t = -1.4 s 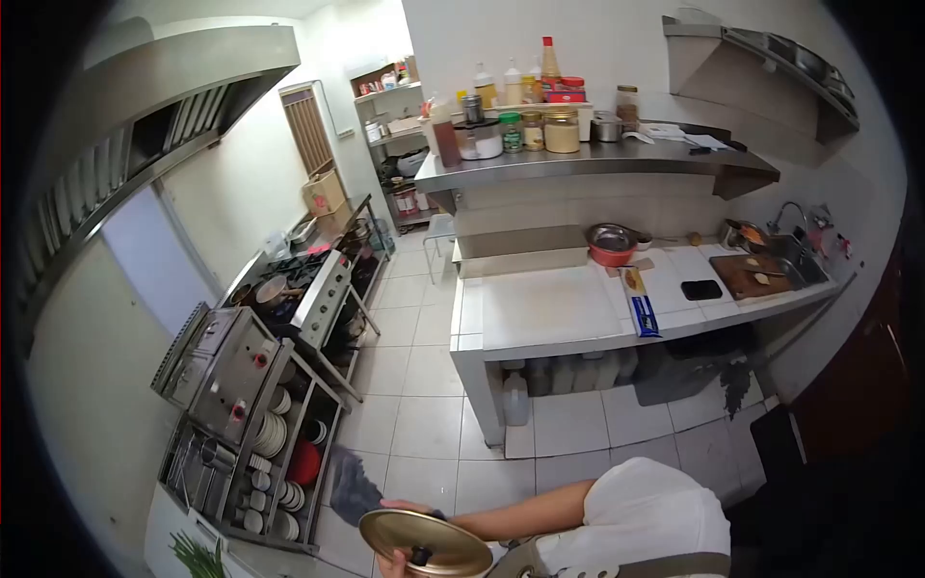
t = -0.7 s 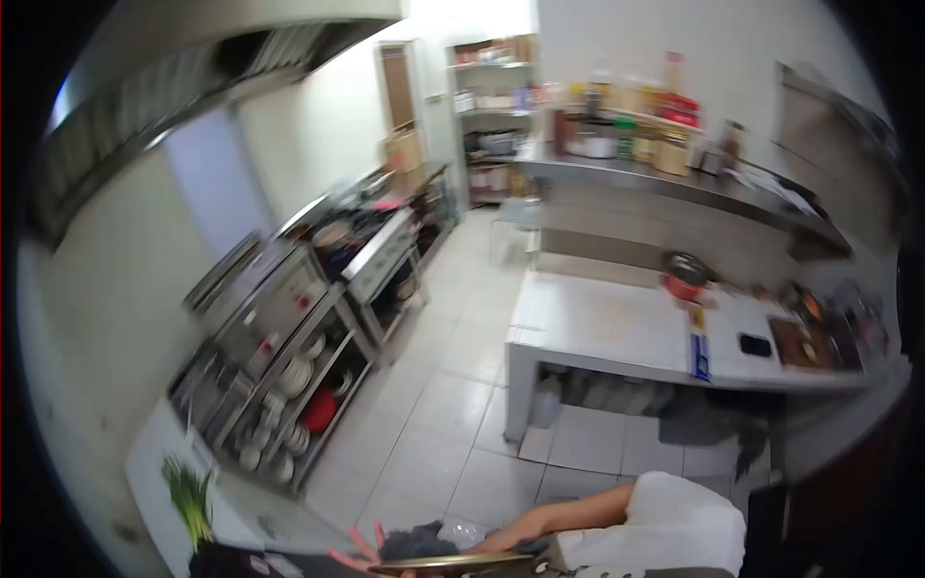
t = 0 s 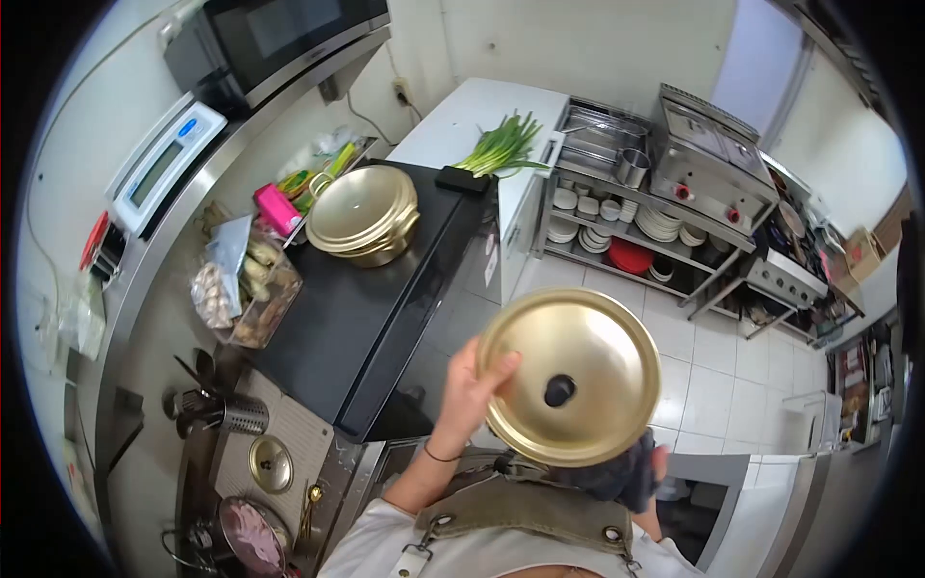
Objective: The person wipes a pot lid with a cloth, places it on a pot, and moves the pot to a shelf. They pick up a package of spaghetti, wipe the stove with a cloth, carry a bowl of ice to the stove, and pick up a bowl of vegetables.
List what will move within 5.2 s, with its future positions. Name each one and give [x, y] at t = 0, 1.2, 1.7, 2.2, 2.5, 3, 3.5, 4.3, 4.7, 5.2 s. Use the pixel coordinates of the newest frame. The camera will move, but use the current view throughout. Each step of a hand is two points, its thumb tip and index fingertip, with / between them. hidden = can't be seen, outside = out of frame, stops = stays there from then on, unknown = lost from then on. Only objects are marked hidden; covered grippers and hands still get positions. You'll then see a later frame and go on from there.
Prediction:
gold pot lid with black knob: [568, 379] [355, 195] stops
gold pot lid with black knob: [270, 464] [270, 464] [270, 464] [272, 463] [259, 475] [264, 476] [240, 464] [296, 451] [460, 354] [569, 327]
dark gray cloth: [614, 474] [502, 432] [486, 442] [380, 481] [324, 493] [244, 460] [221, 471] [329, 434] [514, 371] [658, 386]
left hand: [525, 363]/[525, 343] [308, 211]/[312, 216] [258, 482]/[264, 483] [280, 487]/[284, 490] [261, 502]/[260, 501] [249, 507]/[257, 500] [234, 512]/[239, 501] [229, 501]/[250, 470] [371, 396]/[402, 364] [534, 339]/[536, 318]
right hand: [654, 453]/[626, 418] [508, 406]/[499, 404] [467, 423]/[472, 425] [376, 500]/[402, 487] [311, 482]/[322, 485] [250, 490]/[251, 475] [246, 500]/[248, 492] [330, 446]/[321, 434] [513, 396]/[519, 371] [684, 387]/[677, 363]

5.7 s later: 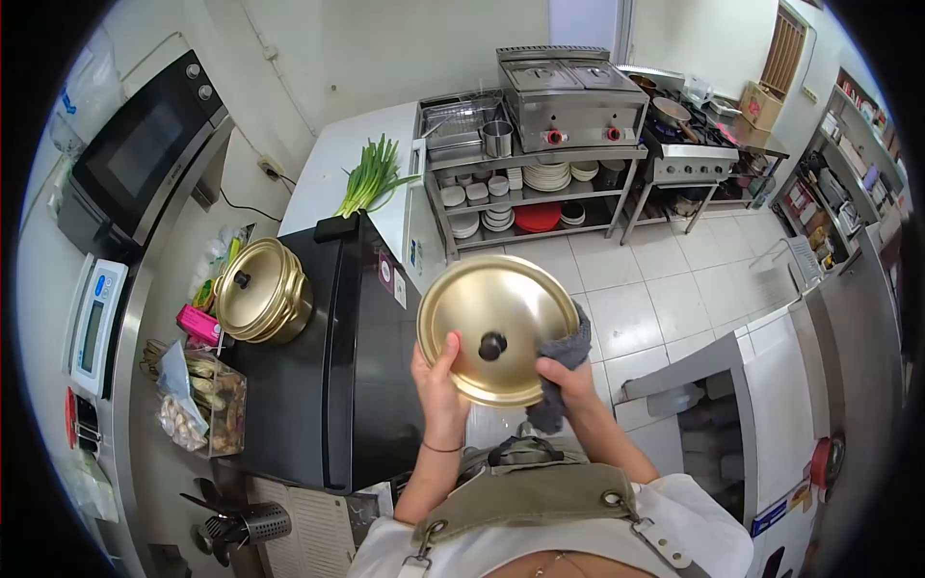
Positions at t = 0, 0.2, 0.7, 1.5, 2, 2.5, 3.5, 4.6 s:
gold pot lid with black knob: [496, 331] [502, 315] [491, 322] [329, 280] [352, 234] [393, 282] [329, 383] [330, 383]
dark gray cloth: [561, 368] [562, 362] [555, 354] [393, 312] [405, 288] [443, 323] [385, 394] [420, 411]
bunch of gold spoons and chopsticks: outside outside outside outside hidden hidden [365, 576] outside
left hand: [455, 339]/[447, 322] [460, 340]/[462, 326] [423, 350]/[459, 329] [233, 385]/[219, 368] [227, 335]/[246, 331] [217, 432]/[227, 410] outside outside
right hand: [536, 364]/[536, 320] [541, 340]/[551, 314] [526, 334]/[521, 319] [353, 305]/[376, 305] [386, 234]/[385, 230] [419, 278]/[419, 275] [346, 379]/[365, 368] [389, 387]/[415, 381]

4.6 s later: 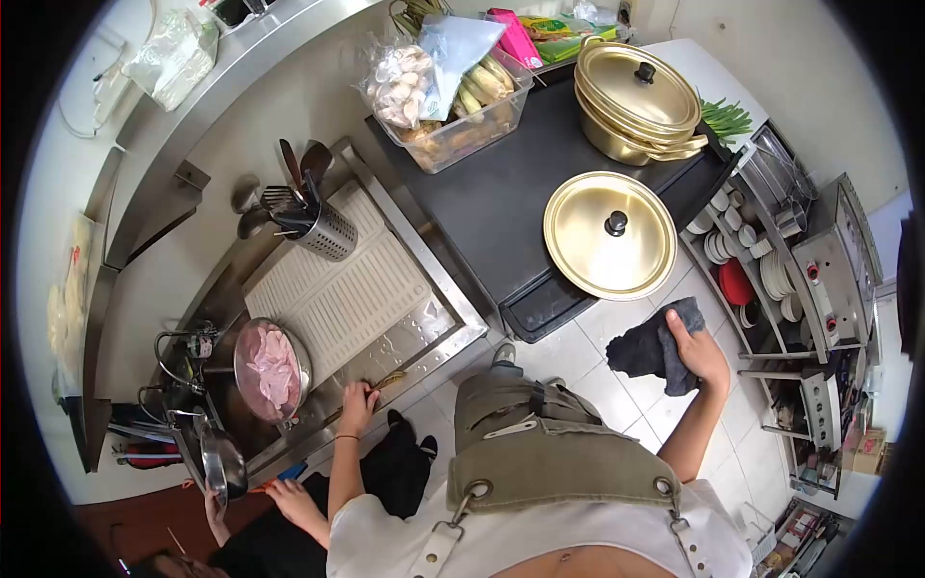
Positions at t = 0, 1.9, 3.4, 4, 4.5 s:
dark gray cloth: [653, 348] hidden outside outside outside
bunch of gold spoons and chopsticks: [367, 394] hidden outside outside [174, 575]

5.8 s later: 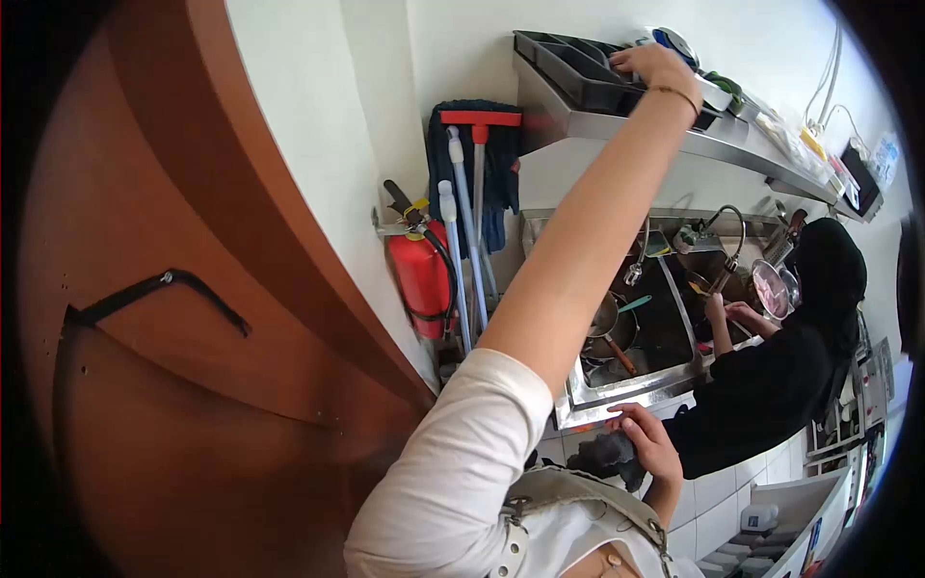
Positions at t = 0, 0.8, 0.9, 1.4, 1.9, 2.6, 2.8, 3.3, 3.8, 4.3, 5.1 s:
dark gray cloth: [607, 457] outside outside hidden hidden hidden hidden [874, 406] [883, 384] [881, 388] [878, 376]
left hand: [660, 81]/[643, 72] [482, 549]/[470, 550] [495, 569]/[481, 571] outside [758, 577]/outside [837, 492]/[837, 494] [845, 466]/[846, 462] [865, 396]/[863, 403] [874, 391]/[874, 390] [869, 391]/[866, 396] [864, 384]/[863, 384]
right hand: [624, 421]/[612, 412] [583, 526]/[566, 521] [601, 549]/[579, 543] outside outside [848, 497]/[846, 495] unknown

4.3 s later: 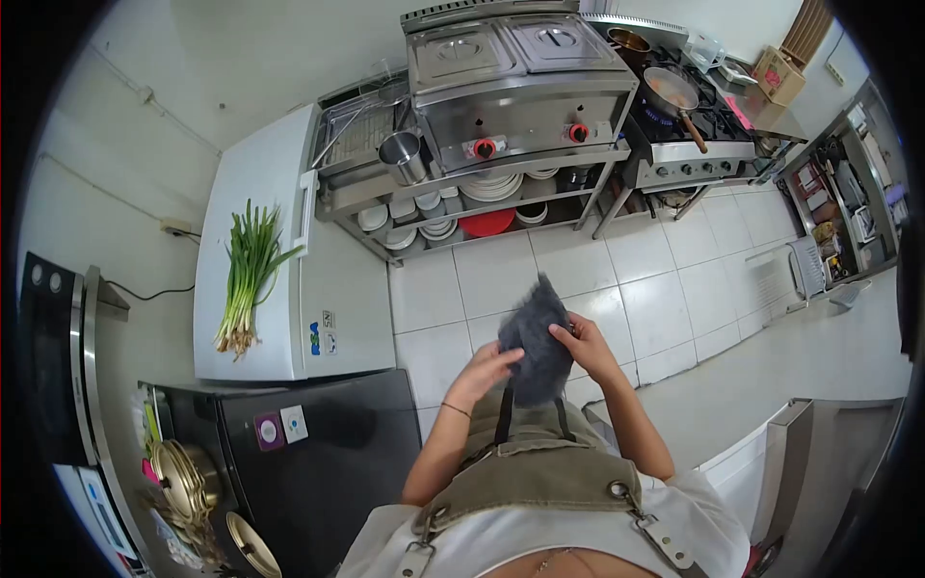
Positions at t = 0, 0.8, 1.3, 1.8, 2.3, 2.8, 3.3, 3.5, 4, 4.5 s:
dark gray cloth: [536, 344] [472, 278] [466, 265] hidden hidden hidden hidden [386, 404] stops
left hand: [512, 343]/[521, 338] [475, 319]/[476, 302] [474, 270]/[478, 275] [469, 182]/[475, 181] [432, 311]/[422, 307] outside/[366, 577] outside outside [273, 575]/[261, 576] [272, 576]/[268, 573]
right hand: [553, 329]/[546, 327] [505, 323]/[509, 303] [545, 337]/[550, 333] [508, 447]/[511, 451] [534, 370]/[537, 368] [354, 441]/[343, 432] [217, 503]/[190, 476] [212, 508]/[187, 483] [207, 501]/[195, 487] [205, 504]/[194, 498]

